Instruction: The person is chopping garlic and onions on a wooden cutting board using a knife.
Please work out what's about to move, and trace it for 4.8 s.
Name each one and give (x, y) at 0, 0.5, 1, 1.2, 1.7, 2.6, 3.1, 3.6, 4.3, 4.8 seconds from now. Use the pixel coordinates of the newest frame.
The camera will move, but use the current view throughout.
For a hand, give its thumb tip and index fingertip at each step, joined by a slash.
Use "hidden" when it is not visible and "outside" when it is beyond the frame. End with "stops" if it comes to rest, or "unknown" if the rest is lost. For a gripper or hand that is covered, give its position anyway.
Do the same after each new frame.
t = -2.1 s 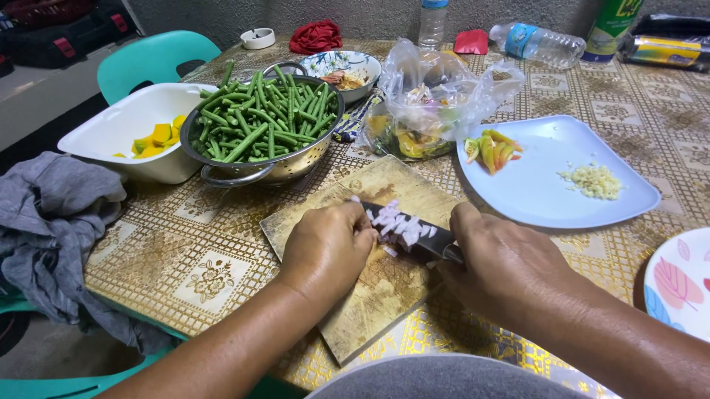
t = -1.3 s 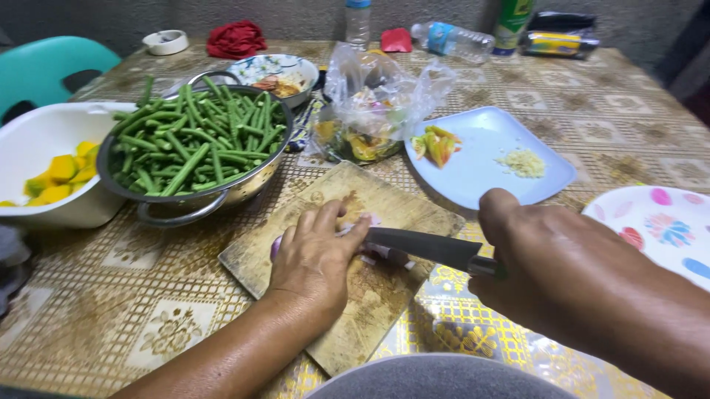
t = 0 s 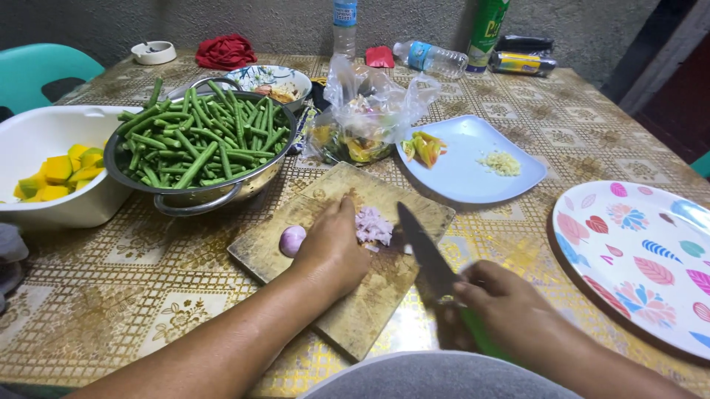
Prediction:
green-handled kitchen knife: (444, 283) (424, 249) (406, 252) (403, 249) (475, 206) (518, 183) (514, 184) (509, 182) stops
batch of chopped red onion: (373, 227) (369, 223) (361, 227) (360, 224) (427, 178) (475, 181) (478, 180) (484, 185) (489, 190) (469, 185)
left hand: (353, 255)/(341, 195) (385, 258)/(338, 206) (366, 248)/(342, 215) (369, 243)/(345, 212) (432, 193)/(412, 170) (458, 182)/(464, 164) (462, 179)/(471, 156) (473, 176)/(486, 153) (481, 185)/(499, 167) (463, 179)/(471, 162)
right hand: (450, 285)/(456, 300) (427, 247)/(434, 261) (409, 253)/(419, 264) (407, 250)/(420, 264) (477, 202)/(482, 219) (525, 183)/(527, 189) (521, 183)/(522, 192) (517, 182)/(518, 189) (521, 177)/(520, 188) (521, 174)/(521, 188)

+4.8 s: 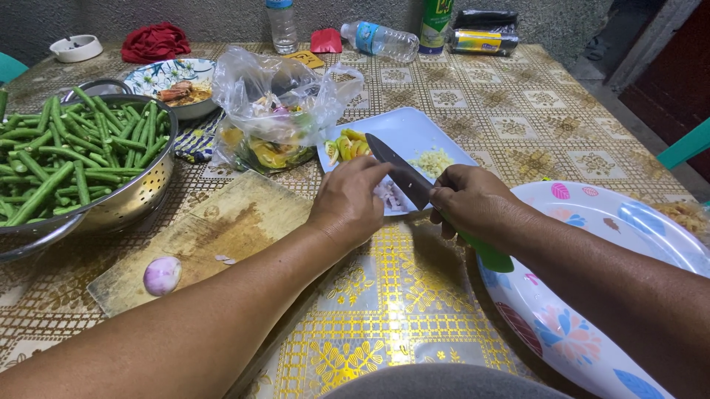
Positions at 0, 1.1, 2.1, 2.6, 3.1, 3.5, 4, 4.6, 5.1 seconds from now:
green-handled kitchen knife: (423, 192) (420, 210) (304, 291) (299, 314) (275, 300) (248, 299) (255, 292) (233, 298) (224, 298)
peeled red onion half: (162, 275) (162, 275) (187, 276) (209, 293) (211, 296) (203, 298) (204, 292) (200, 298) (199, 298)
left hand: (370, 195)/(383, 174) (334, 138)/(345, 149) (176, 292)/(171, 261) (195, 321)/(216, 247) (193, 320)/(213, 284) (183, 321)/(206, 287) (183, 320)/(196, 290) (179, 319)/(202, 285) (181, 321)/(202, 281)
right hand: (431, 189)/(436, 204) (429, 210)/(436, 222) (307, 303)/(310, 290) (309, 328)/(321, 317) (285, 313)/(293, 290) (273, 311)/(290, 302) (276, 310)/(289, 294) (265, 308)/(269, 292) (254, 316)/(264, 297)

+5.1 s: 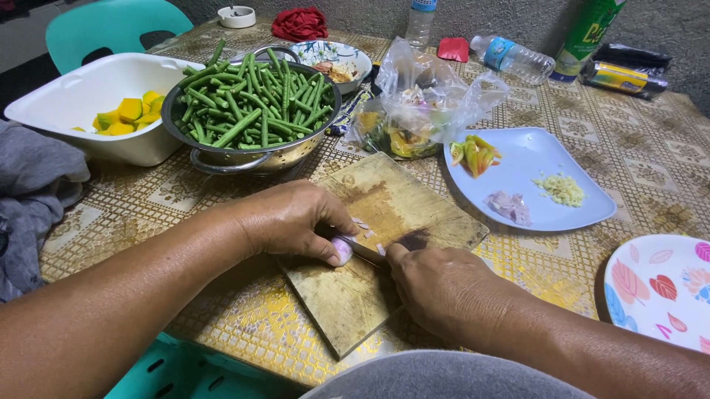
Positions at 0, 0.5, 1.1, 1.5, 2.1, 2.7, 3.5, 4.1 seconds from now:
green-handled kitchen knife: (375, 257) (389, 258) (396, 257) (393, 260) (366, 257) (392, 264) (362, 262) (461, 285)
left hand: (336, 266)/(351, 237) (341, 269)/(355, 234) (342, 264)/(352, 240) (343, 265)/(352, 241) (344, 266)/(349, 236) (340, 265)/(350, 242) (342, 268)/(345, 238) (356, 258)/(347, 247)
right hand: (404, 280)/(407, 266) (429, 280)/(413, 253) (430, 275)/(422, 259) (438, 285)/(422, 264) (401, 280)/(396, 265) (431, 289)/(419, 265) (402, 288)/(395, 269) (477, 304)/(484, 302)

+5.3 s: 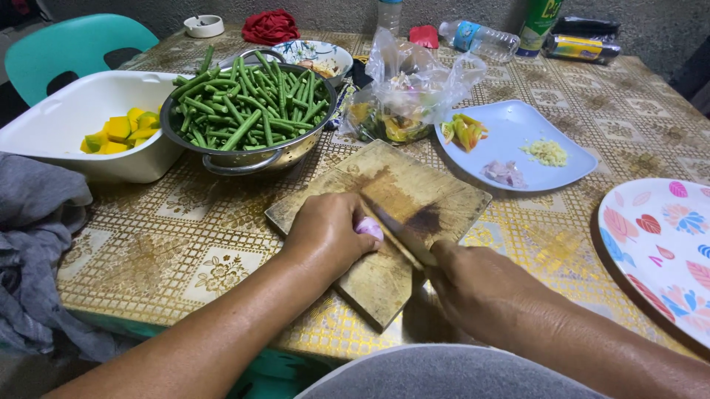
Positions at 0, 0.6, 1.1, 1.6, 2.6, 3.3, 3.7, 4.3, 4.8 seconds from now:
green-handled kitchen knife: (417, 250) (441, 250) (444, 254) (408, 240) (434, 253) (401, 237) (427, 239) (419, 243) (398, 239)
right hand: (426, 276)/(445, 275) (448, 265)/(463, 260) (462, 279)/(472, 277) (435, 259)/(438, 262) (454, 277)/(462, 272) (428, 256)/(425, 248) (446, 264)/(453, 259) (447, 272)/(446, 265) (428, 259)/(423, 251)

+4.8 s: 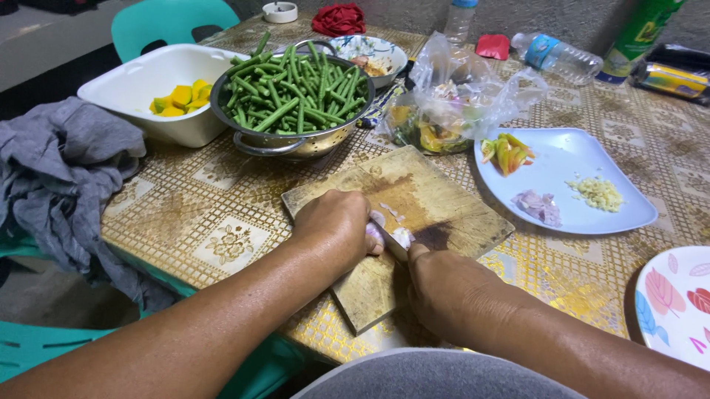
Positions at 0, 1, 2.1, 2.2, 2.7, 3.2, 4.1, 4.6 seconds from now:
green-handled kitchen knife: (398, 249) (421, 268) (427, 264) (426, 267) (410, 268) (407, 266) (430, 258) (430, 262)
left hand: (381, 249)/(368, 232) (381, 254)/(363, 235) (379, 248)/(361, 236) (379, 248)/(362, 238) (373, 255)/(356, 237) (371, 249)/(360, 245) (379, 249)/(365, 231) (388, 249)/(371, 233)
right hand: (423, 277)/(423, 268) (440, 311)/(453, 303) (435, 288)/(447, 293) (435, 292)/(446, 291) (423, 308)/(435, 302) (422, 280)/(416, 271) (442, 288)/(453, 285) (441, 292)/(456, 288)

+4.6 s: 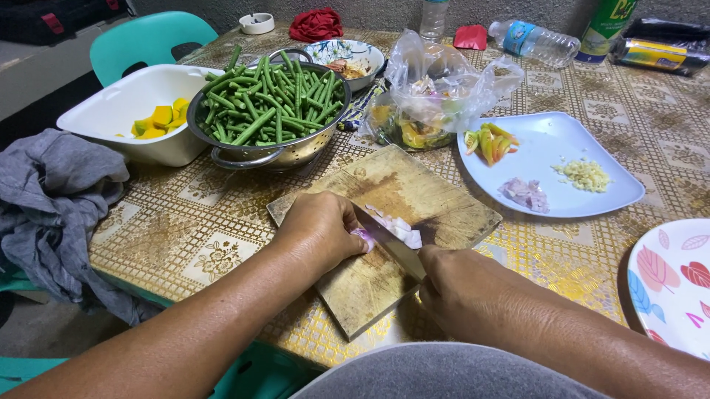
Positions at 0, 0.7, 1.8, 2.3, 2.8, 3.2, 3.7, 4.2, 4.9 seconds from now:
green-handled kitchen knife: (409, 262) (385, 248) (378, 249) (391, 254) (388, 258) (374, 247) (384, 256) (373, 264) (365, 259)
left hand: (370, 251)/(352, 236) (366, 250)/(354, 240) (359, 252)/(346, 249) (367, 252)/(347, 238) (362, 253)/(348, 239) (360, 250)/(346, 239) (353, 256)/(341, 243) (350, 262)/(335, 246) (350, 265)/(334, 249)
right hand: (421, 291)/(437, 286) (403, 275)/(414, 271) (401, 273)/(408, 269) (403, 278)/(417, 276) (403, 283)/(416, 283) (392, 272)/(400, 267) (394, 278)/(410, 276) (387, 288)/(399, 289) (394, 288)/(397, 273)

